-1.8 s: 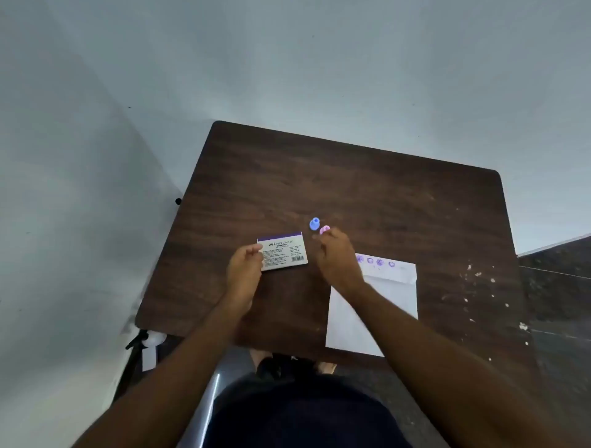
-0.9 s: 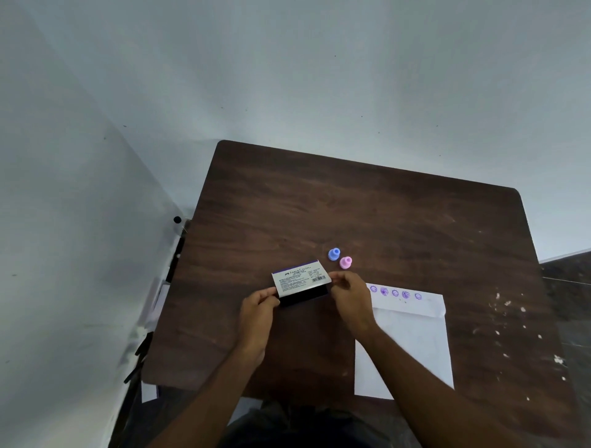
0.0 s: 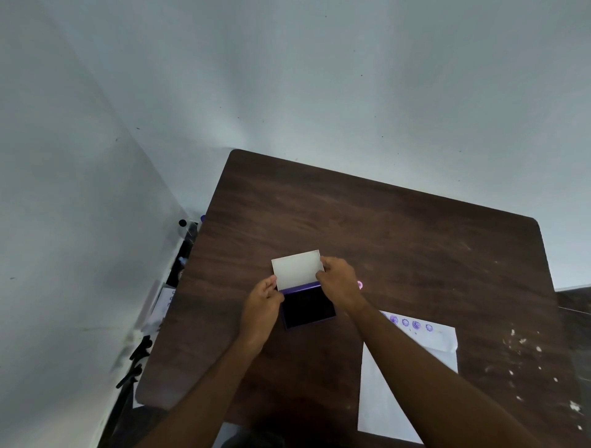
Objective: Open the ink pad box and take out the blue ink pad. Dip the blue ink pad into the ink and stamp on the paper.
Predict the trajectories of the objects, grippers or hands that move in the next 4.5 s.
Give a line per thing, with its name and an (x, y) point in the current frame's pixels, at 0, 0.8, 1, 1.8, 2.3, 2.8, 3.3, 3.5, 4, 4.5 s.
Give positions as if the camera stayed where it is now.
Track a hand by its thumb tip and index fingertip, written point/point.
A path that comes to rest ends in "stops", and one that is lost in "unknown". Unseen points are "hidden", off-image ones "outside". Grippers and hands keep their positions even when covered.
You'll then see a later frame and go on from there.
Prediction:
small blue stamp: (344, 276) (345, 272) (342, 272) (350, 290) (346, 294) (341, 297) (345, 294) (344, 293) (338, 292) (337, 298)
round blue stamp cap: hidden (341, 274) (336, 272) (345, 290) (340, 294) (336, 298) (320, 297) (303, 300) (265, 312) (275, 321)
left hand: (278, 293)/(274, 275) (306, 298)/(314, 288) (323, 285)/(322, 273) (344, 296)/(340, 278) (346, 300)/(339, 285) (343, 304)/(333, 288) (324, 307)/(318, 289) (304, 311)/(301, 293) (265, 320)/(264, 305) (304, 311)/(301, 297)
right hand: (320, 272)/(320, 261) (347, 271)/(345, 278) (347, 274)/(349, 266) (352, 294)/(344, 287) (354, 292)/(342, 286) (349, 295)/(337, 289) (352, 294)/(341, 290) (350, 295)/(336, 288) (344, 295)/(327, 287) (344, 299)/(325, 293)

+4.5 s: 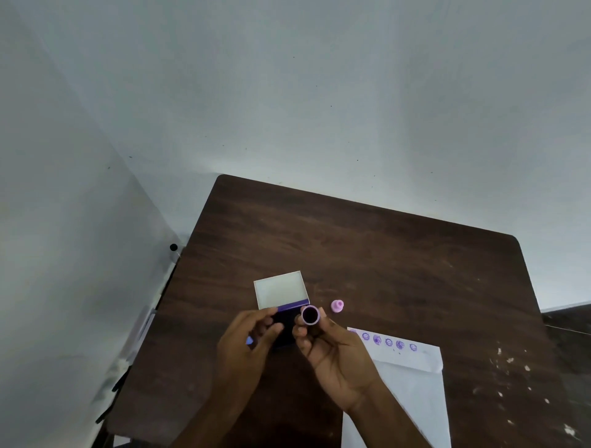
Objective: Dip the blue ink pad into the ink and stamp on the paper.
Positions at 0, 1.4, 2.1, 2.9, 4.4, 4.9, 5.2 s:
small blue stamp: (310, 315) (287, 324) (285, 324) (344, 342) (428, 350) stops
left hand: (279, 330)/(276, 315) (290, 354)/(272, 309) (287, 350)/(273, 309) (307, 352)/(291, 319) (422, 353)/(412, 340) (418, 353)/(406, 342) (420, 352)/(406, 343)
right hand: (317, 315)/(299, 310) (280, 341)/(284, 316) (280, 338)/(283, 312) (343, 344)/(344, 344) (425, 351)/(429, 353) (421, 347)/(426, 351) (418, 347)/(425, 351)

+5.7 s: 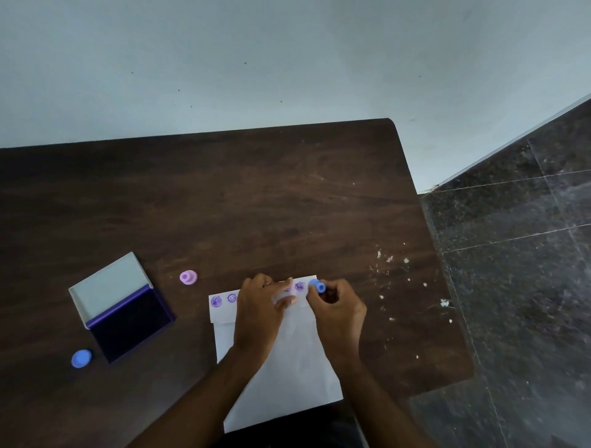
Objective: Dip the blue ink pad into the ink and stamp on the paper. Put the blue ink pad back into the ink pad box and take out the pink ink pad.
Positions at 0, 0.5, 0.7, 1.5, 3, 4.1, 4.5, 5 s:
small blue stamp: (318, 286) (317, 286) (297, 284) (124, 322) (63, 353) (29, 367) (41, 358) (44, 356)
round blue stamp cap: (81, 358) (81, 358) (81, 358) (81, 358) (29, 374) (22, 371) (38, 358) (42, 357)
left hand: (294, 291)/(282, 278) (294, 290)/(281, 272) (259, 301)/(243, 286) (76, 364)/(66, 350) (30, 388)/(26, 366) (30, 384)/outside (29, 376)/(20, 355) (43, 371)/(32, 351)
right hand: (309, 289)/(317, 289) (314, 287)/(321, 279) (296, 289)/(301, 276) (132, 324)/(124, 319) (66, 362)/(61, 357) (38, 365)/(40, 354) (40, 359)/(53, 343) (34, 363)/(54, 345)

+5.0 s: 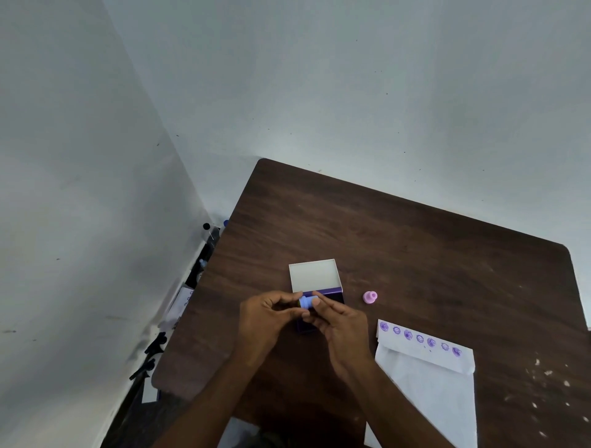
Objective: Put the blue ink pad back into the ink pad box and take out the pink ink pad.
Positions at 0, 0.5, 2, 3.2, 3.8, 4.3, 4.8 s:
small blue stamp: (309, 302) (311, 297) (361, 286) stops
small pink stamp: (370, 297) (370, 297) (373, 295) (389, 300) (392, 300) (392, 299) (389, 296)
left hand: (303, 311)/(299, 295) (306, 306)/(300, 282) (349, 293)/(351, 284) (389, 302)/(382, 288) (390, 302)/(386, 288) (390, 301)/(386, 286) (385, 301)/(381, 284)
right hand: (313, 303)/(312, 298) (317, 298)/(314, 292) (368, 290)/(373, 282) (392, 302)/(386, 296) (396, 302)/(390, 295) (396, 301)/(390, 295) (398, 298)/(387, 292)

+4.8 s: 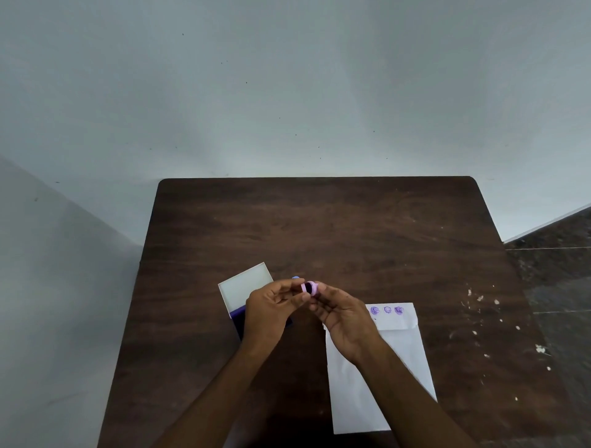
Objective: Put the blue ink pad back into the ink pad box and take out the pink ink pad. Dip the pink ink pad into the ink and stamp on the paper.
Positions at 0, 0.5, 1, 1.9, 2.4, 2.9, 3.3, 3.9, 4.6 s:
small pink stamp: (312, 288) (307, 287) (282, 296) (257, 310) (257, 313) (262, 312) (262, 319) (260, 319) (343, 321)
round pink stamp cap: (304, 288) (286, 294) (221, 335) hidden hidden hidden hidden hidden (218, 340)
left hand: (307, 295)/(302, 279) (290, 303)/(283, 280) (225, 342)/(219, 326) (260, 330)/(245, 300) (263, 319)/(253, 306) (264, 341)/(242, 303) (261, 340)/(244, 310) (262, 343)/(245, 310) (317, 333)/(315, 313)
right hand: (320, 287)/(311, 283) (313, 287)/(304, 284) (286, 298)/(276, 296) (264, 310)/(252, 308) (261, 312)/(253, 310) (258, 306)/(267, 311) (255, 336)/(270, 313) (253, 327)/(266, 309) (346, 321)/(338, 323)

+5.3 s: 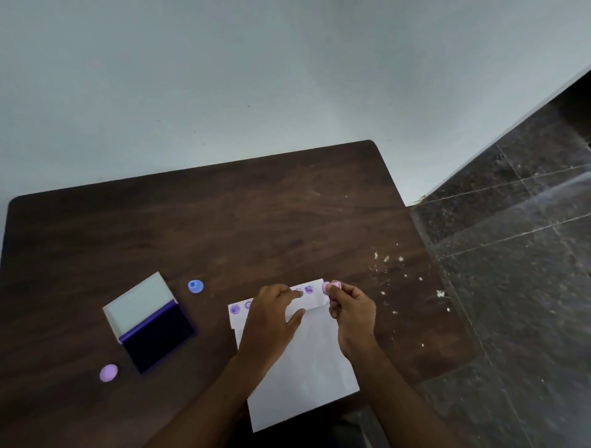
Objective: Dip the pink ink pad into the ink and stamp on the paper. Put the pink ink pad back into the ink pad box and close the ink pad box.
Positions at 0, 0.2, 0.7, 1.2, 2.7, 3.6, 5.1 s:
small pink stamp: (331, 286) (333, 281) (322, 282) (322, 284) (341, 285) (301, 285) (137, 348)
left hand: (307, 314)/(298, 295) (317, 302)/(302, 285) (316, 296)/(303, 284) (317, 294)/(304, 284) (316, 297)/(304, 283) (269, 301)/(258, 290) (110, 385)/(93, 365)
right hand: (326, 286)/(329, 288) (331, 279)/(333, 280) (319, 283)/(323, 280) (318, 285)/(321, 282) (337, 285)/(339, 284) (305, 285)/(300, 284) (136, 348)/(142, 346)

